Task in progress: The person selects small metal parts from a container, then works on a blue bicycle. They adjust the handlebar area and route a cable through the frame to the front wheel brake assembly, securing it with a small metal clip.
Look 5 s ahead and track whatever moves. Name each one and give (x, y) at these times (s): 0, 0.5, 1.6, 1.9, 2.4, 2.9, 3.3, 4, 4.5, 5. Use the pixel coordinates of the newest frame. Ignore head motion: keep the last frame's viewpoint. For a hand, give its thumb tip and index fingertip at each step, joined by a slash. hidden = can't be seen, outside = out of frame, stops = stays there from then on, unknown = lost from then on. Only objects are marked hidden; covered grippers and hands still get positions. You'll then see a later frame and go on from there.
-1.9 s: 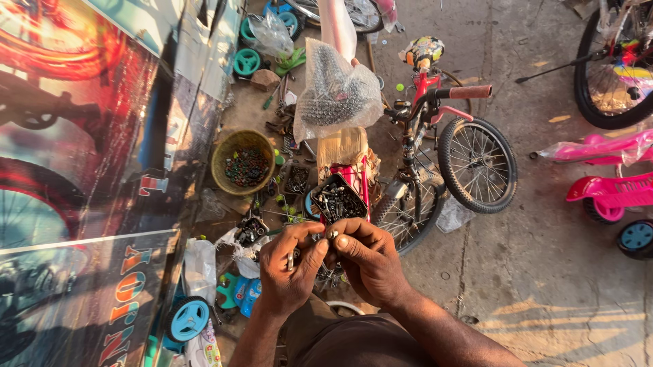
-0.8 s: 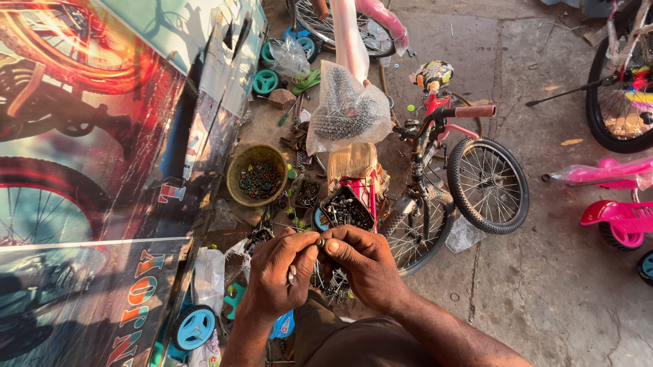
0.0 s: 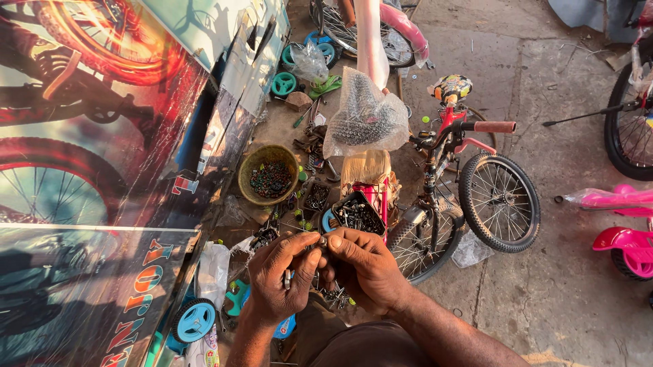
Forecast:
small metal clamp bolt: (322, 242) (319, 243) (321, 260) (323, 255) (310, 259) (300, 261) (305, 265) (309, 270) (303, 274) (295, 280)
small silver spanner: (287, 278) (284, 279) (300, 279) (307, 276) (288, 272) (274, 273) (280, 280) (282, 285) (272, 297) (262, 306)
left hand: (316, 251)/(314, 234) (314, 251)/(311, 234) (321, 260)/(322, 265) (322, 260)/(322, 262) (304, 259)/(305, 267) (294, 258)/(292, 268) (300, 264)/(296, 272) (305, 272)/(303, 276) (297, 280)/(293, 274) (294, 288)/(289, 271)
right hand: (339, 237)/(324, 249) (330, 248)/(322, 247) (333, 267)/(331, 260) (327, 262)/(325, 262) (313, 262)/(313, 263) (303, 270)/(302, 252) (306, 276)/(303, 259) (312, 275)/(312, 266) (306, 282)/(302, 270) (299, 285)/(299, 276)

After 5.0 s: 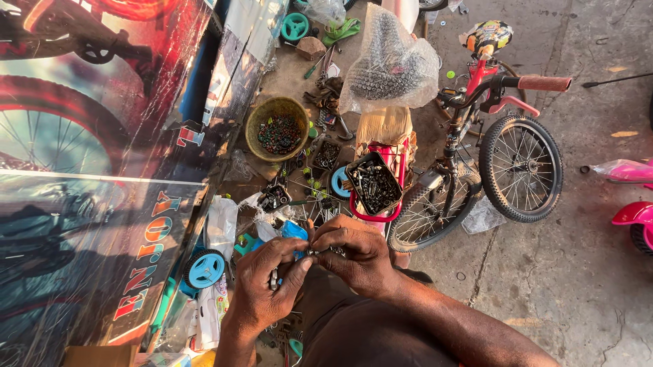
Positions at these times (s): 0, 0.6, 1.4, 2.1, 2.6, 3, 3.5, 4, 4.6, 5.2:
black square container of nuts and bolts: (373, 183) (373, 183) (367, 177) (334, 200) (324, 207) (318, 214) (298, 234) (285, 240) (283, 244) (291, 241)
small metal clamp bolt: (310, 253) (316, 240) hidden hidden hidden hidden hidden hidden hidden hidden
left hand: (308, 262)/(303, 243) (296, 227)/(300, 221) (357, 166)/(344, 189) (318, 200)/(319, 190) (306, 220)/(307, 202) (296, 227)/(302, 195) (279, 248)/(274, 230) (261, 256)/(262, 231) (265, 261)/(257, 244) (280, 265)/(268, 265)
right hand: (315, 260)/(316, 250) (320, 251)/(321, 242) (380, 177)/(393, 182) (361, 207)/(367, 219) (411, 211)/(405, 206) (348, 226)/(342, 199) (305, 270)/(281, 227) (293, 248)/(297, 245) (295, 276)/(276, 258) (283, 290)/(266, 273)

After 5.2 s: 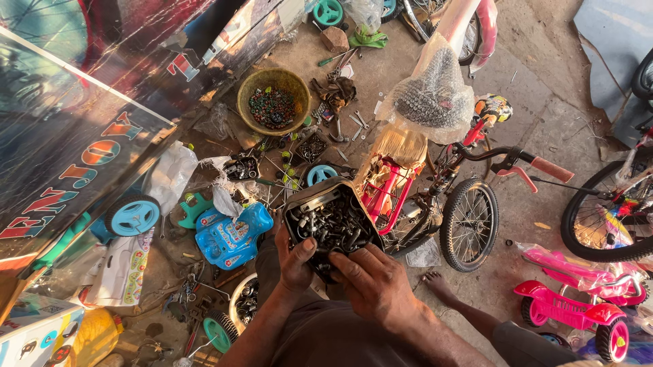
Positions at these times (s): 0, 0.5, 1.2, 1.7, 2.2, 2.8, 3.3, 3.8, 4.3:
black square container of nuts and bolts: (332, 227) (320, 233) (329, 233) (333, 233) (329, 234) (326, 233) (325, 232) (317, 229) (304, 246)
left hand: (317, 249)/(315, 246) (309, 255)/(310, 218) (318, 253)/(314, 253) (325, 246)/(323, 220) (319, 246)/(319, 217) (308, 248)/(307, 212) (294, 241)/(299, 214) (281, 238)/(281, 224) (259, 233)/(264, 221)
right hand: (341, 278)/(335, 256) (346, 239)/(334, 213) (359, 266)/(344, 243) (362, 250)/(360, 233) (332, 234)/(337, 228) (323, 232)/(326, 222) (333, 209)/(329, 205) (360, 202)/(364, 198) (295, 233)/(307, 227)

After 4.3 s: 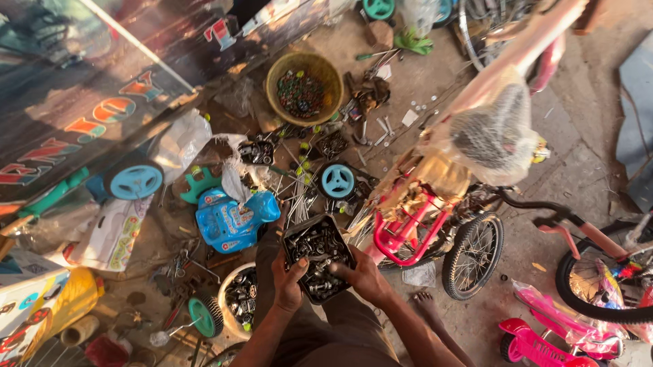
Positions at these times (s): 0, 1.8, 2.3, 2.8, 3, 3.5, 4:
black square container of nuts and bolts: (319, 258) (331, 147) (331, 147) (331, 147) (331, 147) (331, 147) hidden
left hand: (299, 261)/(303, 245) (288, 211)/(293, 212) (356, 295)/(363, 292) outside outside outside outside
right hand: (335, 264)/(342, 254) (291, 202)/(287, 204) (375, 289)/(365, 280) outside outside outside outside

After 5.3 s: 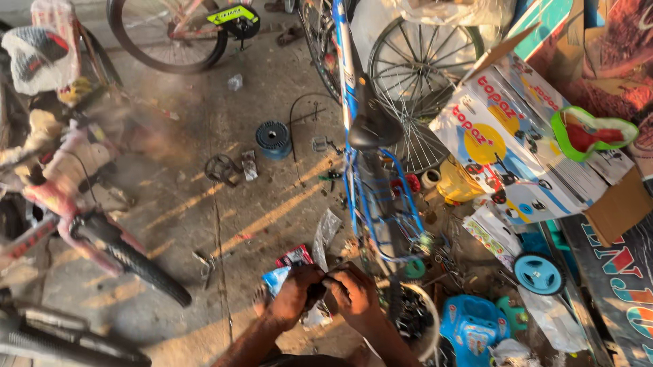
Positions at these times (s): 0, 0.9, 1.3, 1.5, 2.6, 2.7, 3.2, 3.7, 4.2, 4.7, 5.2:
left hand: (317, 271)/(321, 284) (169, 110)/(170, 115) (182, 13)/(181, 18) outside outside outside outside outside outside outside outside
right hand: (329, 280)/(331, 276) (181, 116)/(181, 112) (193, 17)/(193, 13) outside outside outside outside outside outside outside outside

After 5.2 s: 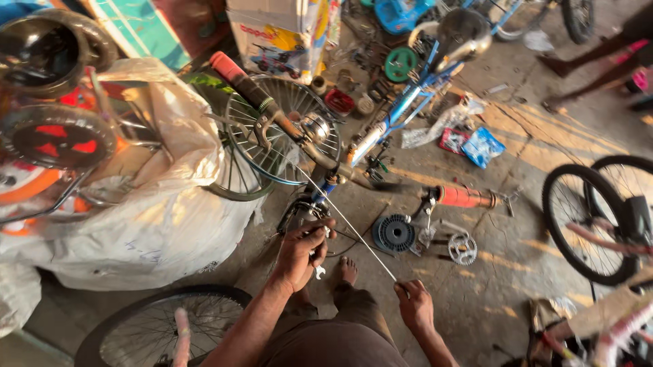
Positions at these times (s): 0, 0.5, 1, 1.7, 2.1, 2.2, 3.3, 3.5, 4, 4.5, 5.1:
small silver spanner: (318, 268) (315, 266) (298, 285) (303, 288) (303, 293) (304, 295) (319, 277) (337, 279) (353, 296) hidden hidden
thin silver brake cable: (347, 223) (407, 262) (360, 249) (360, 258) (364, 260) (365, 263) (381, 250) (389, 246) (383, 237) (359, 232) (360, 213)
left hand: (321, 231)/(331, 225) (330, 273)/(337, 267) (322, 296)/(329, 287) (328, 300)/(333, 292) (326, 305)/(332, 298) (327, 306)/(334, 299) (339, 280)/(345, 277) (354, 282)/(359, 281) (370, 259)/(375, 258) (293, 169)/(293, 166) (280, 147)/(277, 148)
right hand: (398, 284)/(399, 282) (394, 290)/(394, 293) (366, 249)/(362, 240) (360, 256)/(357, 245) (366, 257)/(363, 244) (367, 260)/(363, 246) (332, 303)/(331, 295) (346, 299)/(344, 296) (375, 328)/(381, 325) (433, 320)/(438, 319) (411, 282)/(418, 282)

